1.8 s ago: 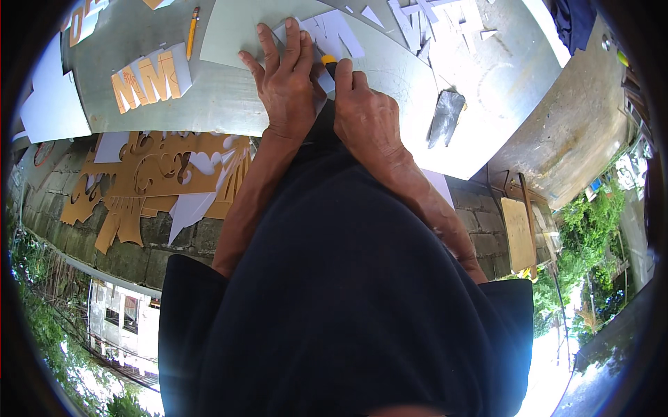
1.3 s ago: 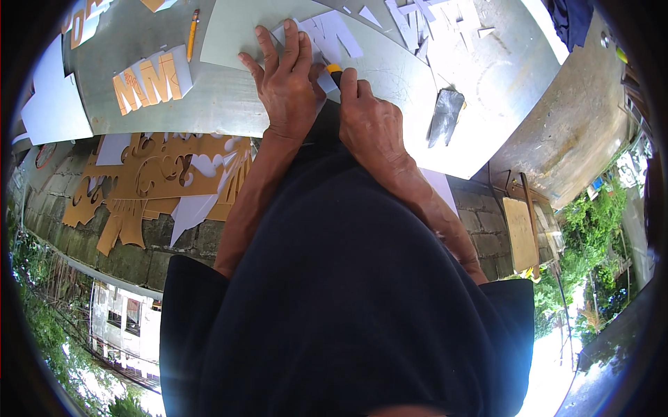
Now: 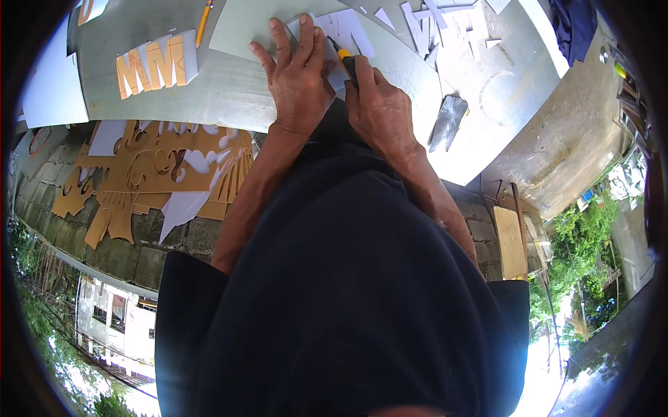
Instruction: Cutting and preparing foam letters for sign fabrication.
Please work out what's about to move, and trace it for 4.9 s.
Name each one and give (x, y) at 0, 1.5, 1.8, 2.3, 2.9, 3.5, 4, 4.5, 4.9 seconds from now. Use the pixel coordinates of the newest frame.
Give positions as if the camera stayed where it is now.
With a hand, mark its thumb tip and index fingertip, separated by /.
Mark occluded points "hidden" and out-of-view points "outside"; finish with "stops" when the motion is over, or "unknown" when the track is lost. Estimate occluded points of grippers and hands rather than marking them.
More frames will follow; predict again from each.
yellow and black utility knife: (349, 65) (363, 95) (355, 70) (351, 66) (350, 68) (401, 80) (370, 28) (399, 40) (359, 87)
white rectangular straightedge piece: (325, 51) (327, 55) (329, 52) (328, 52) (330, 54) (301, 50) (304, 46) (306, 48) (315, 50)
left hand: (324, 63)/(320, 33) (328, 63)/(320, 33) (327, 61)/(322, 32) (328, 61)/(323, 31) (332, 64)/(324, 34) (304, 60)/(299, 28) (300, 82)/(306, 17) (316, 82)/(309, 17) (323, 82)/(320, 18)
right hand: (349, 87)/(358, 69) (368, 121)/(374, 98) (354, 93)/(362, 70) (350, 85)/(357, 64) (359, 100)/(367, 83) (383, 94)/(403, 86) (365, 42)/(380, 30) (369, 53)/(390, 48) (337, 94)/(354, 98)

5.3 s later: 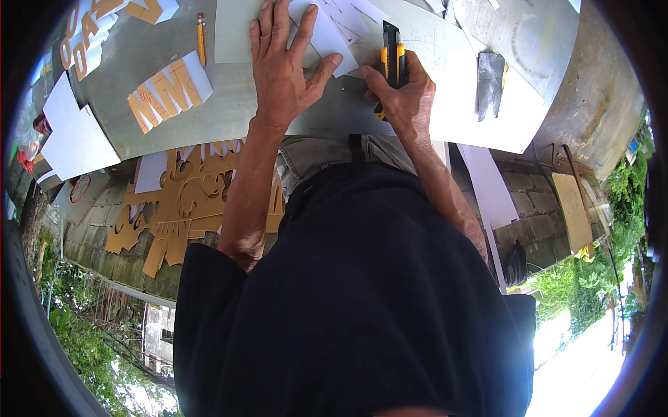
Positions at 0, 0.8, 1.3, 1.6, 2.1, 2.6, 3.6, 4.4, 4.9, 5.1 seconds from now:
yellow and black utility knife: (392, 65) (395, 65) (397, 65) (399, 64) (397, 64) (395, 64) (393, 64) (370, 49) (361, 43) (360, 44)
left hand: (341, 54)/(321, 8) (350, 50)/(329, 8) (349, 49)/(328, 8) (348, 48)/(325, 9) (349, 50)/(328, 10) (348, 49)/(329, 13) (345, 50)/(323, 13) (345, 47)/(322, 14) (338, 40)/(327, 13) (337, 40)/(327, 13)

